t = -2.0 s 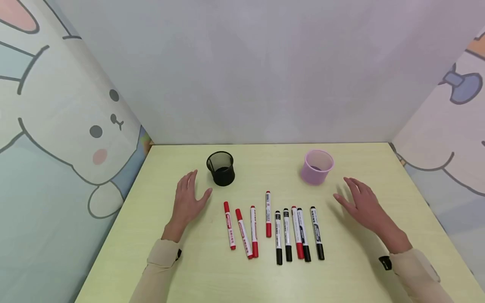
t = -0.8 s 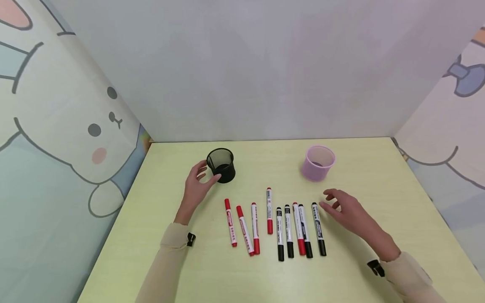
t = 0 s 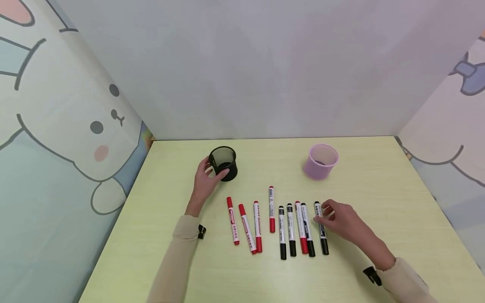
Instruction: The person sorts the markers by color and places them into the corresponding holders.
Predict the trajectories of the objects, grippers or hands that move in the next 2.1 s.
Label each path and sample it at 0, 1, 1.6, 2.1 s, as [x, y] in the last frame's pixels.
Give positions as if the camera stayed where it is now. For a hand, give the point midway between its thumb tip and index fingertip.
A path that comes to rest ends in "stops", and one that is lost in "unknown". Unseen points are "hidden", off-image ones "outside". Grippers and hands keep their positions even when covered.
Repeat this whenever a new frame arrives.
white marker with black cap: [321, 228] [322, 227] [321, 218] [316, 206]
right hand: [320, 218] [321, 220] [320, 210] [317, 197]

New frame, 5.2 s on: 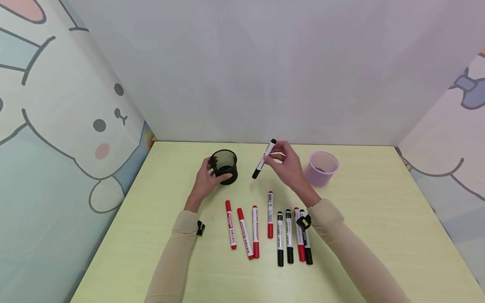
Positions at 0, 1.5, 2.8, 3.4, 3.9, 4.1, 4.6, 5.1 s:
white marker with black cap: [264, 159] [240, 148] [221, 164] stops
right hand: [269, 154] [245, 143] [222, 162] [218, 169] [218, 170] [220, 170] [226, 168] [233, 169]

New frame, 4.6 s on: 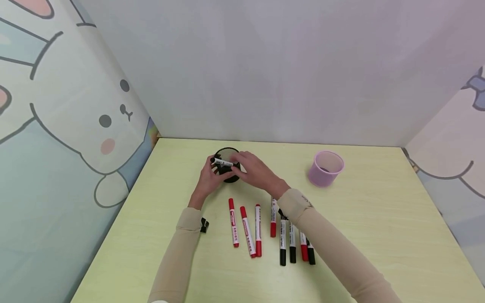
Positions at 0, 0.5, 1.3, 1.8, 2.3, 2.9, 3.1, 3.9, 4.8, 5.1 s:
white marker with black cap: [310, 247] [310, 247] [310, 247] [310, 247] [310, 247] [310, 247] [310, 247] [310, 247] [310, 247] [309, 233]
right hand: [230, 166] [237, 167] [251, 172] [261, 176] [275, 187] [289, 196] [293, 199] [310, 211] [312, 225] [312, 225]

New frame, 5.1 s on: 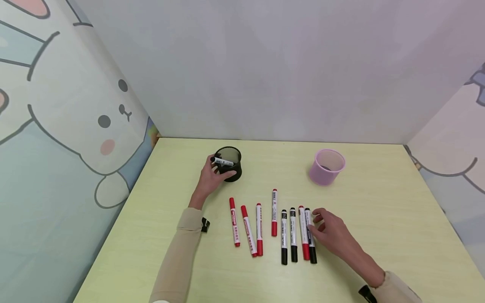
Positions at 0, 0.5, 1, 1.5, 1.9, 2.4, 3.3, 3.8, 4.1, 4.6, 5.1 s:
white marker with black cap: [311, 236] [312, 235] [314, 236] [316, 235] [316, 232] [314, 227] [309, 213] [307, 202] [304, 196] [301, 186] [295, 177]
right hand: [313, 224] [311, 225] [312, 225] [315, 224] [317, 221] [316, 215] [313, 201] [312, 191] [310, 185] [308, 177] [302, 169]

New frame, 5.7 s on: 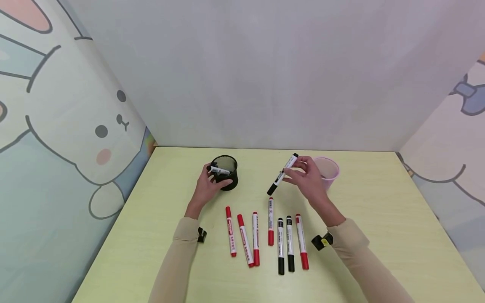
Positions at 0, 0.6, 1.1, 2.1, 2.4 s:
white marker with black cap: [283, 174] [273, 166] [265, 160] [249, 149] [243, 148]
right hand: [291, 167] [281, 160] [274, 155] [256, 144] [249, 143]

